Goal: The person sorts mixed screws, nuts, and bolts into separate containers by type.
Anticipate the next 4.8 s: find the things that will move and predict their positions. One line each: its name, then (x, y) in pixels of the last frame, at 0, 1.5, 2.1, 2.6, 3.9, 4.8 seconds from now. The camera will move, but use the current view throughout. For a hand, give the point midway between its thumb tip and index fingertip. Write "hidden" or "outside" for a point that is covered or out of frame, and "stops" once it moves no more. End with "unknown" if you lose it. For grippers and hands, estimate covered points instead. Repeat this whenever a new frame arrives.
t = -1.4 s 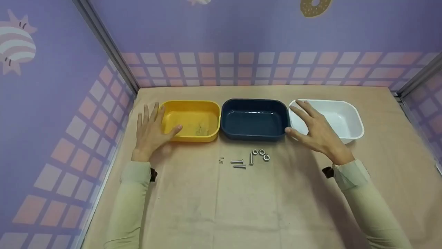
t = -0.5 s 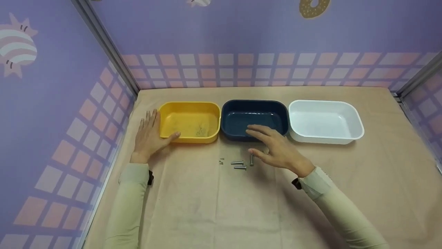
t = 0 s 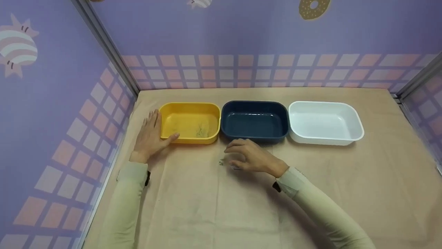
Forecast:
small dark screw: (221, 165) hidden hidden (216, 148) (200, 122) (197, 119)
right hand: (225, 156) (216, 162) (214, 156) (213, 145) (198, 121) (195, 113)

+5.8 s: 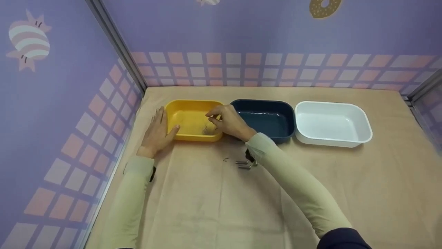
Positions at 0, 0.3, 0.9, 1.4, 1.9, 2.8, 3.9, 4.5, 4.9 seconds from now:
small dark screw: (227, 158) (227, 158) (227, 158) hidden hidden (227, 158) (220, 142) (211, 126) (204, 117)
right hand: (205, 115) (208, 120) (214, 134) (220, 146) (222, 155) (224, 156) (217, 139) (208, 124) (201, 114)

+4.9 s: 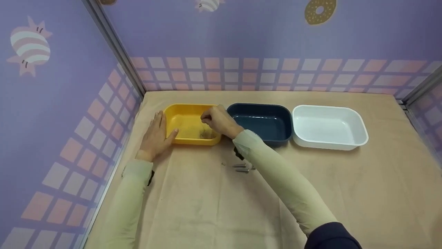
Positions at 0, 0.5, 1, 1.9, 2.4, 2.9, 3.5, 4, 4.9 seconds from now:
small dark screw: (202, 120) (201, 115) (199, 114) (192, 137) stops
right hand: (200, 117) (199, 112) (197, 110) (201, 120) (203, 127) (206, 138) (212, 148) (217, 159) (219, 161)

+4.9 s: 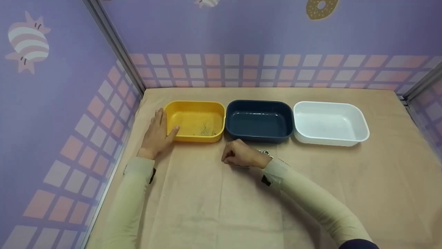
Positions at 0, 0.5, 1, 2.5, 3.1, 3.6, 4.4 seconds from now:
small dark screw: (223, 161) (223, 162) (223, 155) (205, 129) (200, 116) (196, 109) (195, 127)
right hand: (221, 158) (221, 158) (221, 152) (204, 127) (198, 114) (193, 106) (196, 105)

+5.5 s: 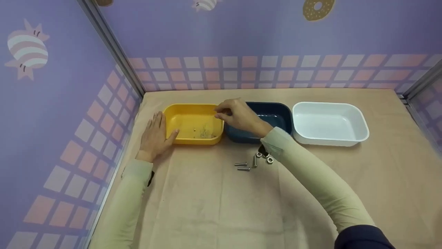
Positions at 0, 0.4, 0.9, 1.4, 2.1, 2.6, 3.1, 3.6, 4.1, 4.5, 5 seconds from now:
slim silver bolt: (244, 169) (244, 169) (244, 169) (244, 169) (244, 169) (244, 169) (244, 170) (245, 171) (245, 166) (247, 157) (249, 146)
left hand: (168, 119) (175, 120) (190, 119) (203, 120) (224, 119) (232, 118) stops
right hand: (212, 112) (223, 117) (232, 125) (236, 137) (243, 155) (244, 166) (244, 169) (245, 169) (245, 164) (245, 155) (247, 144)

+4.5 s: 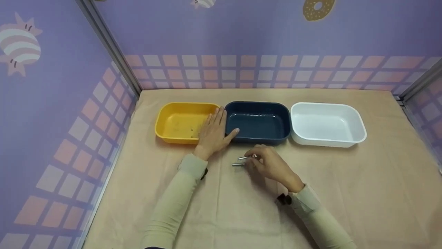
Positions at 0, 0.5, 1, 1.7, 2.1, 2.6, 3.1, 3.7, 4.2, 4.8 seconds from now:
slim silver bolt: (244, 158) (247, 146) (248, 127) (259, 123) (257, 135) stops
right hand: (243, 155) (245, 144) (248, 125) (258, 121) (259, 120) (258, 120) (253, 127) (243, 143) (239, 155) (238, 164)

